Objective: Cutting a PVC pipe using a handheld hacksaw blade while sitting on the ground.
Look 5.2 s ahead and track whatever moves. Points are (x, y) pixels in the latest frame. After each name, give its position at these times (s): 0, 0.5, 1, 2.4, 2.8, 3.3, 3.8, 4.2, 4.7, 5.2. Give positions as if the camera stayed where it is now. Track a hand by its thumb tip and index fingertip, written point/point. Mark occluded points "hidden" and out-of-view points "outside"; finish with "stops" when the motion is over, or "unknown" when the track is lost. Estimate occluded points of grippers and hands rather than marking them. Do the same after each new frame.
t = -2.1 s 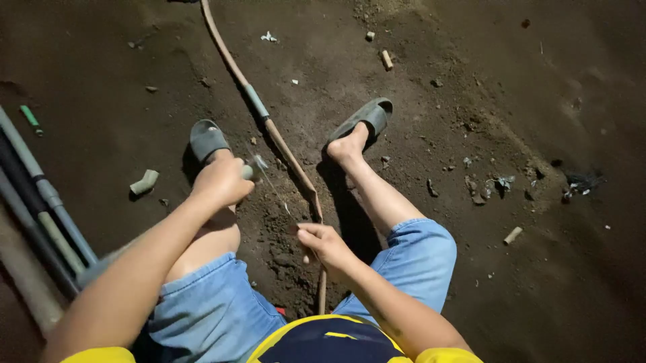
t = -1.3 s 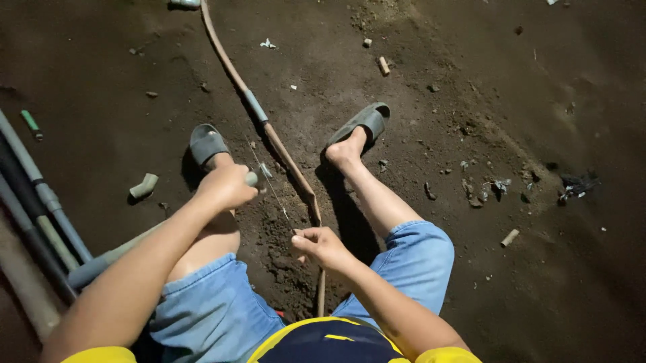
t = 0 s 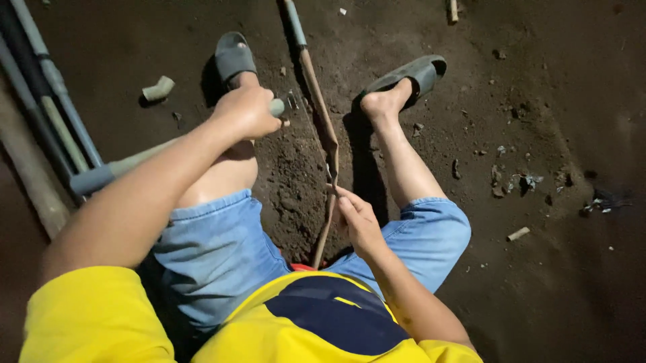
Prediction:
grey PVC pipe with blue coupling: (172, 145) (171, 140) (173, 138) (171, 123) (179, 123) (172, 118) (196, 90) (201, 121) (211, 155) (204, 152)
hacksaw blade: (317, 136) (309, 141) (306, 130) (303, 124) (295, 108) (300, 119) (326, 79) (328, 83) (315, 92) (310, 94)
left hand: (281, 124)/(261, 106) (276, 123)/(261, 110) (283, 124)/(270, 106) (276, 102)/(262, 80) (275, 102)/(266, 81) (280, 103)/(265, 88) (298, 95)/(294, 83) (304, 108)/(299, 97) (312, 135)/(297, 132) (306, 131)/(293, 131)
right hand: (344, 200)/(330, 188) (340, 205)/(322, 199) (330, 189)/(314, 179) (323, 168)/(310, 164) (323, 170)/(318, 168) (324, 166)/(314, 169) (332, 138)/(319, 137) (340, 151)/(334, 136) (341, 172)/(337, 136) (331, 169)/(330, 131)

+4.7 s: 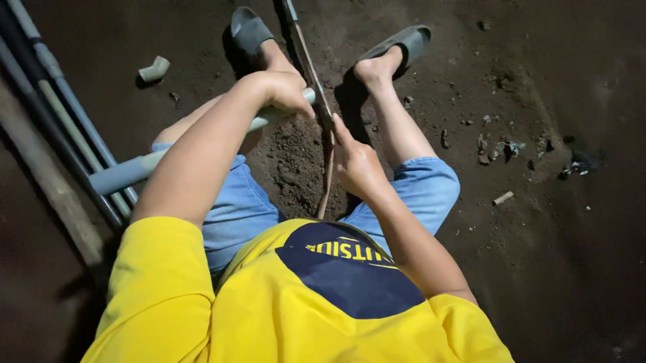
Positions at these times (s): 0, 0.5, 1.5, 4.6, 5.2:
grey PVC pipe with blue coupling: (204, 139) (196, 136) (191, 133) hidden hidden
left hand: (307, 117)/(292, 114) (302, 113)/(289, 112) (296, 105)/(268, 71) unknown
right hand: (339, 153)/(335, 117) (330, 150)/(329, 111) (342, 179)/(337, 134) (319, 143)/(314, 118) (327, 140)/(322, 116)

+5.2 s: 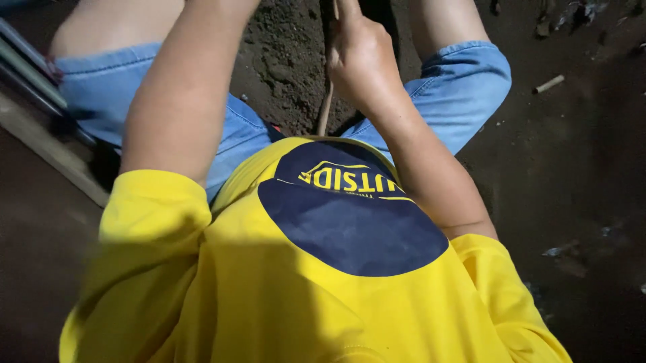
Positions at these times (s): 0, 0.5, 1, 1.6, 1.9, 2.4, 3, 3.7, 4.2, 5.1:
right hand: (341, 36)/outside (351, 34)/outside (352, 18)/outside outside (372, 0)/outside (356, 45)/outside (357, 44)/(350, 11) (332, 64)/(318, 63) (336, 79)/(327, 102) (338, 89)/(326, 92)

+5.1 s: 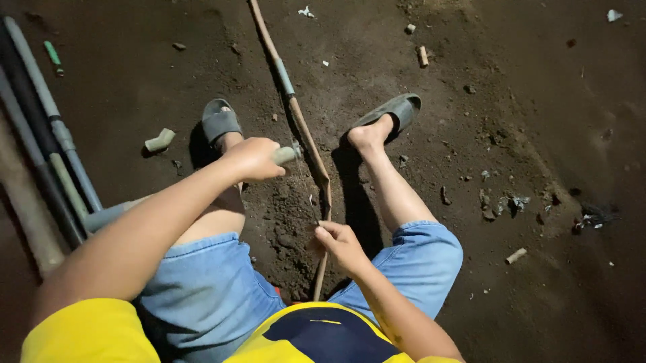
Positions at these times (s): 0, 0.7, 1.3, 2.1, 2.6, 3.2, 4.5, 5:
grey PVC pipe with blue coupling: (187, 188) (192, 189) (206, 185) (208, 185) (197, 182) (193, 188) (196, 187) (194, 181)
hacksaw blade: (306, 176) (304, 181) (312, 176) (307, 166) (292, 157) (290, 148) (290, 140) (290, 147)
left hand: (283, 171)/(272, 160) (282, 172)/(272, 162) (288, 166)/(275, 157) (284, 161)/(271, 153) (275, 160)/(260, 152) (281, 177)/(262, 168) (275, 169)/(265, 166) (278, 148)/(259, 143)
right hand: (316, 231)/(308, 235) (318, 231)/(308, 238) (325, 228)/(316, 233) (326, 223)/(324, 200) (323, 231)/(319, 209) (317, 230)/(312, 208) (315, 225)/(312, 200) (323, 227)/(317, 202)

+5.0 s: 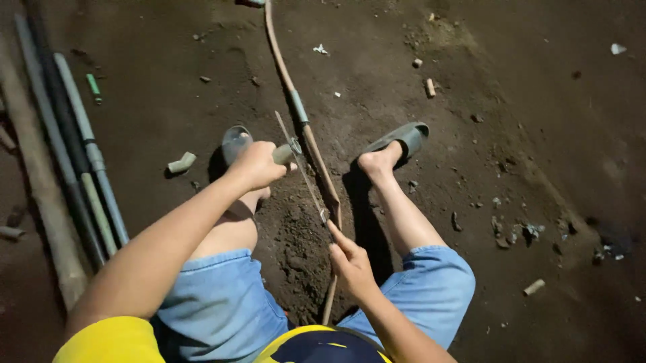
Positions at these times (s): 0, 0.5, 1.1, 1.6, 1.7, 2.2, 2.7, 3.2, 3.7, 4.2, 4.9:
hacksaw blade: (303, 171) (313, 180) (307, 172) (306, 178) (309, 171) (300, 168) (302, 181) (310, 180) (313, 173) (307, 178) (307, 186)
left hand: (291, 172)/(273, 167) (295, 189)/(281, 186) (295, 190)/(281, 187) (290, 188)/(279, 180) (295, 192)/(285, 184) (284, 181)/(272, 172) (289, 179)/(271, 180) (292, 189)/(281, 187) (288, 178)/(280, 166) (281, 178)/(273, 168) (281, 188)/(272, 181)

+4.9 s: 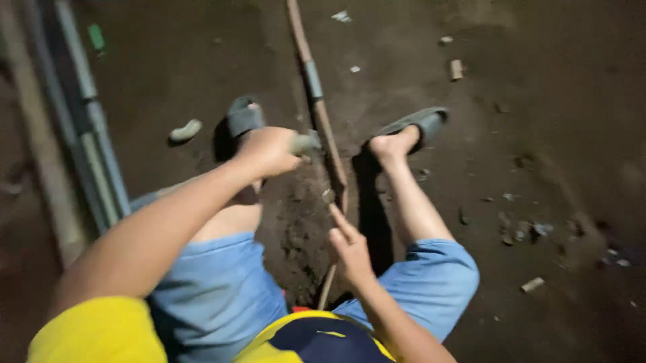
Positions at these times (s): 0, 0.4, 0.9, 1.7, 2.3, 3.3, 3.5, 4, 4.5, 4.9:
grey PVC pipe with blue coupling: (222, 175) (208, 175) (203, 173) (199, 174) (205, 176) (225, 178) (215, 187) stops
hacksaw blade: (319, 161) (301, 157) (300, 155) (305, 152) (298, 159) (325, 150) (314, 161) (315, 152) (308, 155) (309, 153)
left hand: (294, 161)/(284, 153) (282, 157)/(270, 149) (282, 147)/(265, 141) (291, 170)/(276, 163) (285, 159)/(269, 154) (304, 164)/(285, 159) (290, 158)/(279, 157) (299, 169)/(280, 164) (294, 165)/(273, 165) (288, 168)/(276, 162)
right hand: (332, 236)/(333, 214) (324, 236)/(317, 218) (325, 233)/(316, 220) (323, 229)/(311, 224) (323, 240)/(311, 238) (345, 231)/(341, 204) (344, 240)/(340, 215) (341, 235)/(336, 211) (338, 238)/(334, 214) (337, 238)/(333, 212)

